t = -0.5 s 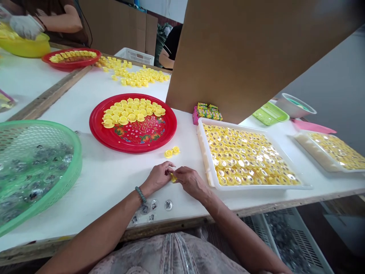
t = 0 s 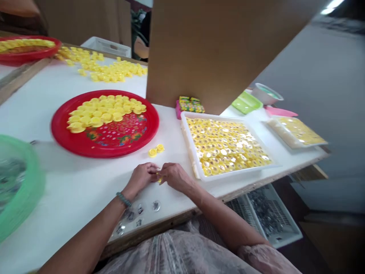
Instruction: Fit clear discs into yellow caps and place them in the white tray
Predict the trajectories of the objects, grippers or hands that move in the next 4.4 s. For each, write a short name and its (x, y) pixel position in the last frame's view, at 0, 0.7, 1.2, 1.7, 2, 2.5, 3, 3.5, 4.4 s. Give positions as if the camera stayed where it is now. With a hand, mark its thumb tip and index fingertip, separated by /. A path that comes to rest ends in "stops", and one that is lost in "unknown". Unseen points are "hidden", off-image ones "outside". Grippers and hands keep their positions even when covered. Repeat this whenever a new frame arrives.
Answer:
yellow cap with clear disc: (160, 178) (247, 158) (246, 162) (241, 158) (241, 157) (239, 158) hidden hidden hidden
right hand: (161, 179)/(159, 181) (245, 158)/(244, 156) (250, 164)/(250, 162) (242, 157)/(243, 157) (242, 156)/(244, 158) (239, 161)/(240, 156) (246, 156)/(245, 153) (240, 158)/(243, 155) (250, 150)/(243, 149)

